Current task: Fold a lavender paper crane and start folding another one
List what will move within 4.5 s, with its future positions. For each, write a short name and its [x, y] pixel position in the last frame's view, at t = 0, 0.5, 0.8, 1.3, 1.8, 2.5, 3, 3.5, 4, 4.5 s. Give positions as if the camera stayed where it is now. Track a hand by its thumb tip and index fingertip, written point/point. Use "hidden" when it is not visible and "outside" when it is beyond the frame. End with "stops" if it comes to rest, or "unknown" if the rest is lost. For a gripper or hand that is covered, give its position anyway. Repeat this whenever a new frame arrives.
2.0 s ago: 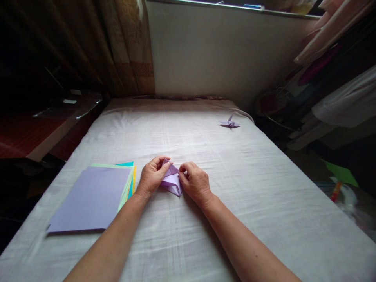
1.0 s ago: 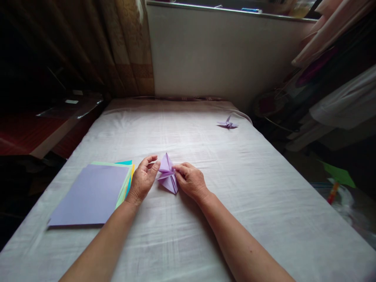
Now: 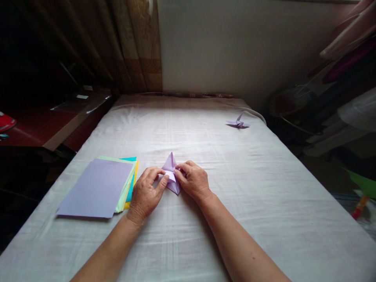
partly folded lavender origami paper: [171, 173] [172, 173] [171, 173] [172, 172] [171, 170] [171, 172] [173, 174] [176, 176] [175, 176] [180, 177]
left hand: [167, 176]/[166, 175] [164, 173]/[166, 169] [165, 175]/[167, 169] [165, 176]/[169, 168] [171, 172]/[167, 166] [164, 168]/[164, 170] [168, 170]/[165, 172] [169, 171]/[168, 169] [165, 165]/[167, 166] [175, 169]/[173, 171]
right hand: [176, 171]/[175, 170] [176, 170]/[175, 170] [172, 169]/[176, 173] [170, 168]/[175, 172] [172, 168]/[175, 172] [173, 163]/[173, 165] [176, 165]/[176, 171] [178, 162]/[179, 168] [178, 163]/[176, 164] [181, 162]/[177, 165]

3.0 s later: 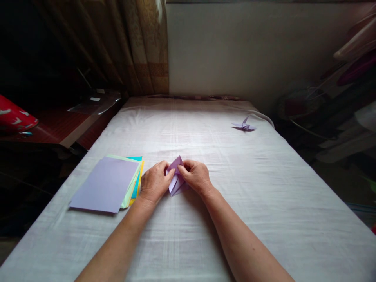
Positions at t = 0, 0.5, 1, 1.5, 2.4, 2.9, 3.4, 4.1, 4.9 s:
partly folded lavender origami paper: [176, 175] [179, 176] [179, 176] [183, 177] [184, 179] [182, 182] [183, 181] [185, 178] [188, 184]
left hand: [172, 170]/[169, 172] [173, 172]/[172, 169] [169, 166]/[171, 166] [178, 170]/[176, 171] [177, 169]/[179, 172] [177, 167]/[179, 170] [178, 170]/[175, 171] [192, 224]/[190, 190] [180, 178]/[180, 177]
right hand: [179, 166]/[179, 172] [182, 163]/[182, 168] [182, 164]/[179, 165] [184, 162]/[181, 165] [183, 161]/[185, 164] [182, 158]/[185, 165] [183, 160]/[182, 164] [185, 162]/[185, 163] [192, 160]/[194, 163]

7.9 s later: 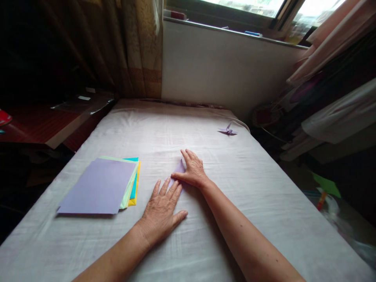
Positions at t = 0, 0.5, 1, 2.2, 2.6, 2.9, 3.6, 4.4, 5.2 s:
left hand: [188, 211]/[181, 186] [186, 210]/[182, 186] [187, 214]/[183, 191] [170, 184]/[172, 176] [173, 184]/[175, 175] [181, 180]/[183, 169] [181, 182]/[181, 164] [174, 189]/[178, 177] [178, 195]/[180, 184]
right hand: [173, 176]/[181, 152] [181, 157]/[190, 147] [179, 173]/[187, 155] [187, 167]/[187, 164] [179, 179]/[184, 163] [179, 182]/[189, 163] [177, 191]/[185, 171] [177, 190]/[178, 176] [190, 178]/[188, 175]

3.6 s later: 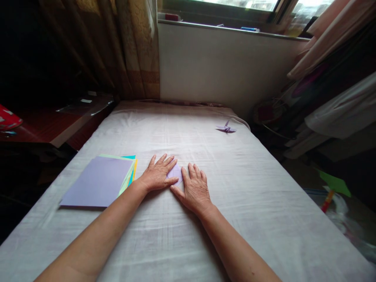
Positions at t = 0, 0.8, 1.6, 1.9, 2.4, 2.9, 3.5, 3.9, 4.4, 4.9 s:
partly folded lavender origami paper: [176, 174] [173, 172] [173, 175] [173, 175] [174, 174] [171, 175] [165, 179] [163, 180] [164, 179] [165, 185]
left hand: [177, 179]/[178, 162] [169, 185]/[173, 174] [172, 191]/[175, 180] [170, 189]/[175, 178] [172, 191]/[174, 177] [162, 176]/[168, 175] [159, 183]/[160, 172] [156, 180]/[158, 179] [153, 180]/[159, 170] [159, 185]/[161, 186]
right hand: [172, 187]/[181, 168] [172, 186]/[174, 173] [185, 175]/[184, 172] [185, 183]/[181, 174] [181, 179]/[180, 173] [180, 174]/[180, 170] [168, 184]/[168, 179] [167, 189]/[166, 189] [167, 187]/[165, 189] [176, 179]/[175, 178]

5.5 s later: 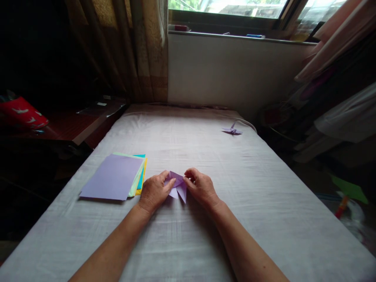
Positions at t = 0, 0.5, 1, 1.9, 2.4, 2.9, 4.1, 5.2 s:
left hand: [173, 180]/[169, 183] [175, 176]/[171, 181] [177, 172]/[174, 175] [171, 178]/[175, 179] [175, 181]/[175, 172] [176, 174]/[174, 177] [177, 175]/[177, 173] [180, 175]/[180, 175]
right hand: [185, 179]/[184, 177] [185, 181]/[183, 181] [183, 177]/[184, 180] [184, 177]/[180, 177] [180, 182]/[179, 184] [181, 183]/[179, 188] [187, 182]/[186, 190] [189, 177]/[188, 182]

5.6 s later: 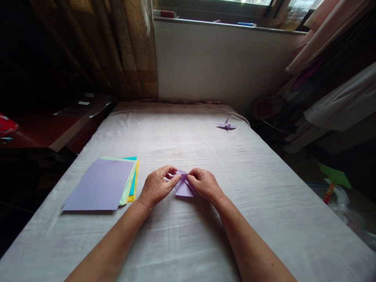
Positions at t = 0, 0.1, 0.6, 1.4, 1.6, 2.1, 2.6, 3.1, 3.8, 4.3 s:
partly folded lavender origami paper: [184, 184] [185, 182] [184, 179] [176, 182] [178, 177] [179, 176] [177, 179] [180, 181] [179, 181] [182, 185]
left hand: [180, 175]/[177, 173] [179, 174]/[176, 172] [177, 183]/[178, 181] [171, 177]/[169, 182] [173, 178]/[172, 179] [177, 175]/[175, 175] [175, 172]/[175, 178] [178, 173]/[176, 179] [174, 174]/[176, 177] [177, 177]/[177, 181]
right hand: [189, 177]/[187, 180] [190, 175]/[188, 178] [189, 177]/[185, 168] [181, 178]/[180, 181] [181, 174]/[181, 181] [182, 173]/[179, 177] [182, 175]/[178, 176] [183, 174]/[179, 176] [180, 176]/[180, 172] [183, 171]/[182, 170]

